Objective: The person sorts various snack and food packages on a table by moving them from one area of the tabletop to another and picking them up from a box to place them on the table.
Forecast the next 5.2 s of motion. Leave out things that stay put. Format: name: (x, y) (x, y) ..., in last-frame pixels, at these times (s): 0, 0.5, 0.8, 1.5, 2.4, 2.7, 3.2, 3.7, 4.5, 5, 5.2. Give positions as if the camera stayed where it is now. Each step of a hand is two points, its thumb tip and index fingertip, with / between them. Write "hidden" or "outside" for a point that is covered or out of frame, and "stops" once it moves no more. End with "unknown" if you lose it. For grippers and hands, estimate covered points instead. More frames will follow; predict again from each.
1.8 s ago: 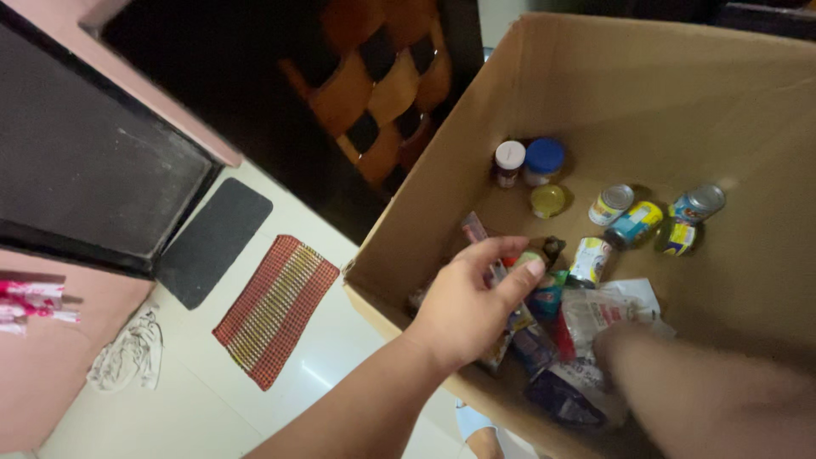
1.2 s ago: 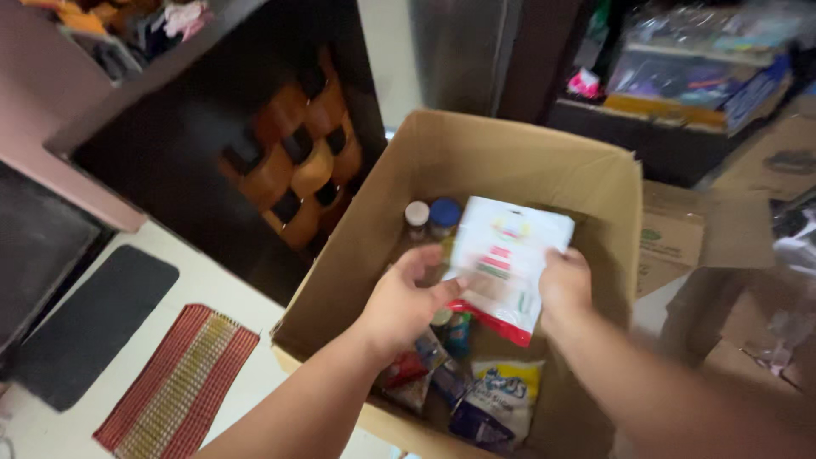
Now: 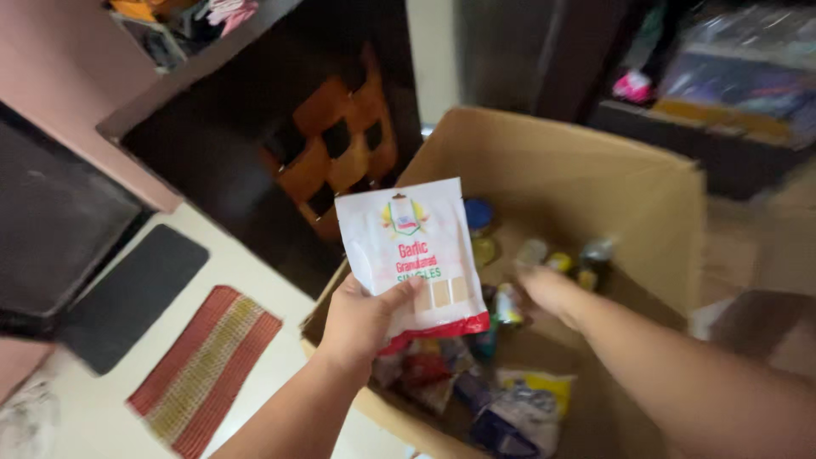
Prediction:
white granulated garlic packet: (411, 263) (381, 238) (383, 242) (393, 267) outside hidden hidden hidden hidden hidden hidden
Bonus refined sugar bag: (523, 413) (523, 413) (523, 388) hidden hidden hidden hidden hidden hidden hidden hidden
left hand: (415, 278)/(408, 263) (390, 259)/(381, 245) (383, 262)/(370, 247) (417, 333)/(401, 264) (600, 382)/(607, 363) unknown
right hand: (493, 271)/(490, 287) (499, 352)/(507, 340) (503, 353)/(507, 335) (562, 359)/(541, 315) (781, 411)/(688, 340) unknown

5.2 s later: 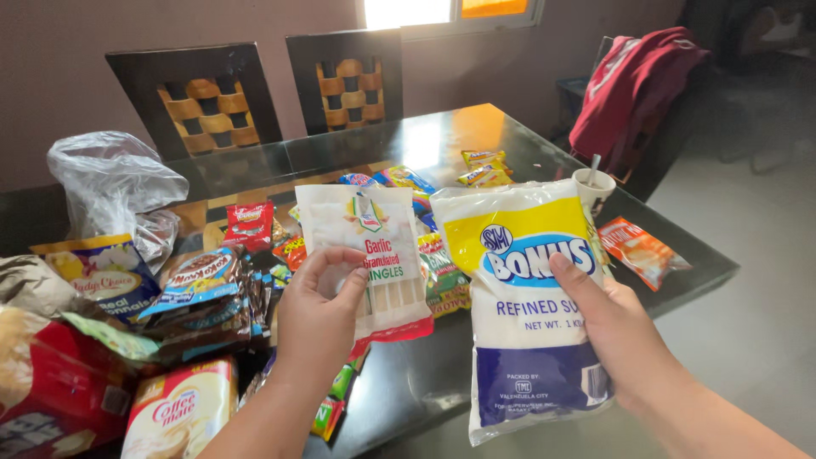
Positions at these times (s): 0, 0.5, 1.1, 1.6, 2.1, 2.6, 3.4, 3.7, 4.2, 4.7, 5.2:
white granulated garlic packet: (367, 261) (350, 193) (359, 166) (361, 161) (369, 151) (350, 155) (309, 169) (311, 161) (311, 161) (311, 161) hidden
Bonus refined sugar bag: (529, 306) (489, 217) (444, 134) (423, 160) (427, 146) (427, 146) (427, 146) (427, 146) (427, 146) (427, 146) hidden
left hand: (366, 270)/(364, 264) (350, 199)/(347, 196) (358, 171)/(356, 169) (361, 167)/(357, 165) (366, 153)/(364, 151) (346, 157)/(295, 145) (308, 165)/(275, 164) (311, 156)/(287, 151) (321, 174)/(305, 163) (247, 279)/(221, 269) outside
right hand: (558, 256)/(530, 276) (504, 174)/(490, 196) (445, 114)/(446, 128) (419, 148)/(435, 151) (399, 138)/(390, 152) (382, 154)/(375, 159) (334, 161)/(331, 160) (351, 165)/(340, 160) (365, 168)/(354, 167) (306, 222)/(292, 226) outside

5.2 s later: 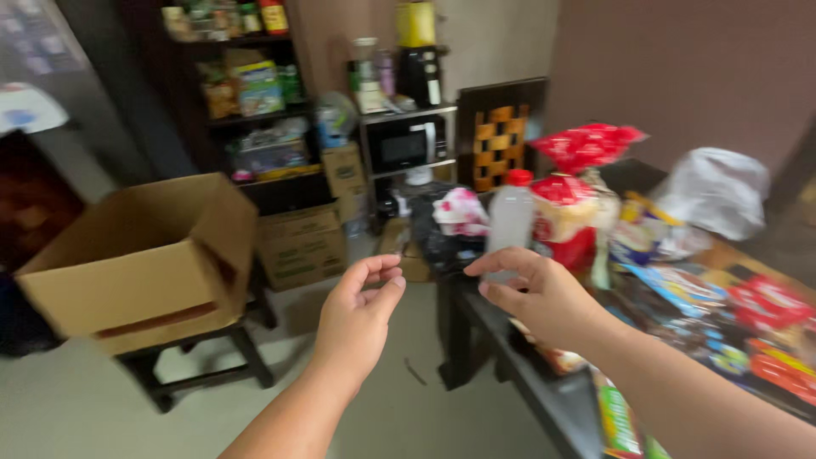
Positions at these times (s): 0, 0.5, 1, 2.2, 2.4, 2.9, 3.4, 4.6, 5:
Colgate junior toothbrush pack: hidden hidden hidden (158, 339) (158, 339) (158, 339) (177, 300) (185, 278) (146, 299)
red fish ball snack packet: hidden hidden hidden hidden (160, 325) (160, 325) (160, 325) (193, 288) (153, 262)
left hand: (401, 282)/(398, 263) (97, 261)/(110, 246) (125, 186)/(130, 182) (96, 126)/(97, 127) (86, 138)/(86, 141) (82, 172)/(80, 176) (91, 180)/(88, 185) (128, 193)/(108, 197) (104, 194)/(95, 195)
right hand: (483, 290)/(472, 274) (202, 261)/(197, 236) (197, 184)/(189, 170) (160, 129)/(154, 125) (154, 137)/(145, 134) (157, 227)/(154, 233) (174, 254)/(178, 256) (167, 237)/(168, 242) (141, 191)/(137, 192)

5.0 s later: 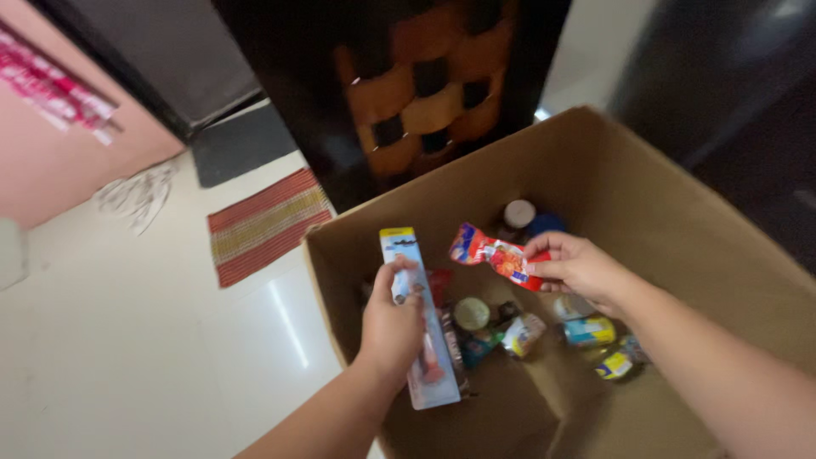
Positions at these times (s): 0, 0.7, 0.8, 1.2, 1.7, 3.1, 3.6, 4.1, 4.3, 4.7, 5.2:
Colgate junior toothbrush pack: (420, 319) (470, 313) (473, 306) (484, 302) (485, 291) (481, 256) (481, 252) (494, 251) (499, 249) (545, 252) (609, 301)
red fish ball snack packet: (500, 258) (514, 221) (519, 217) (531, 211) (527, 207) (522, 197) (532, 217) (557, 212) (570, 217) (630, 235) (728, 310)
left hand: (422, 293)/(420, 268) (493, 275)/(509, 285) (498, 272)/(515, 281) (548, 312)/(536, 300) (574, 322)/(552, 315) (517, 254)/(532, 280) (534, 258)/(540, 289) (518, 236)/(529, 269) (504, 233)/(518, 273) (544, 259)/(532, 302) unknown
right hand: (533, 269)/(528, 260) (570, 229)/(551, 215) (557, 240)/(543, 225) (575, 232)/(557, 213) (600, 219)/(560, 209) (598, 235)/(591, 217) (601, 263)/(582, 244) (604, 251)/(574, 231) (601, 255)/(572, 230) (600, 336)/(589, 301) outside

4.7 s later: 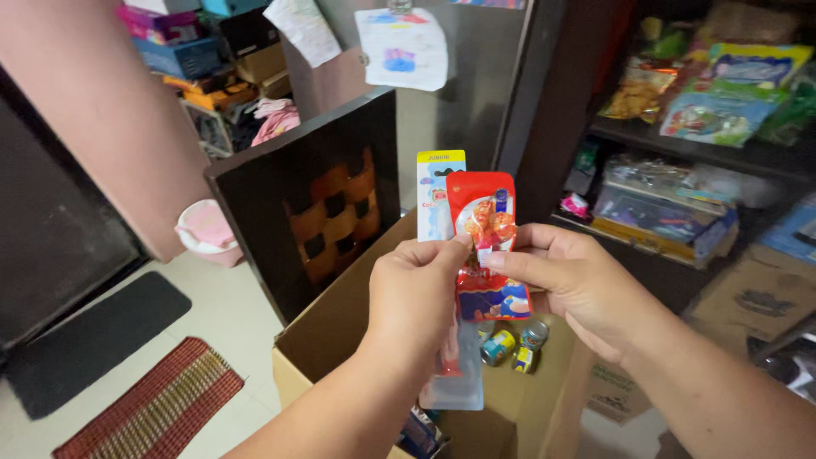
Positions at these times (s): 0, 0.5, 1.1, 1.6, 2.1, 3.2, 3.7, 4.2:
Colgate junior toothbrush pack: (449, 283) (549, 319) outside outside outside hidden hidden hidden
red fish ball snack packet: (488, 246) (604, 284) outside outside outside hidden hidden hidden
left hand: (463, 237)/(469, 262) (587, 262)/(594, 291) outside outside outside unknown
right hand: (499, 254)/(488, 251) (615, 291)/(592, 278) outside outside outside unknown

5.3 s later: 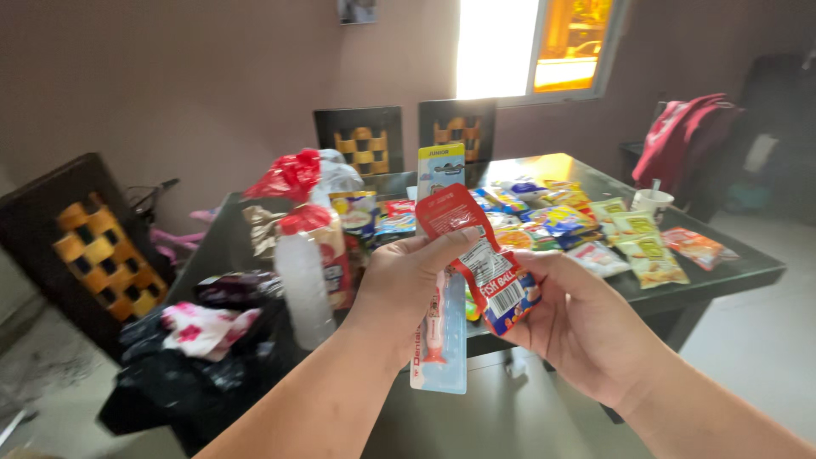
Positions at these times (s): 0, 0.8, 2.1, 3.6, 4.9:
Colgate junior toothbrush pack: (441, 270) (562, 216) (499, 205) (498, 170) (502, 222)
red fish ball snack packet: (478, 259) (611, 200) (648, 82) (536, 156) (528, 267)
left hand: (469, 233)/(474, 246) (587, 191)/(584, 196) (499, 206)/(501, 194) (500, 144)/(502, 153) (509, 218)/(500, 214)
right hand: (530, 254)/(494, 261) (608, 213)/(590, 213) (645, 102)/(630, 101) (549, 177)/(544, 176) (528, 239)/(519, 224)

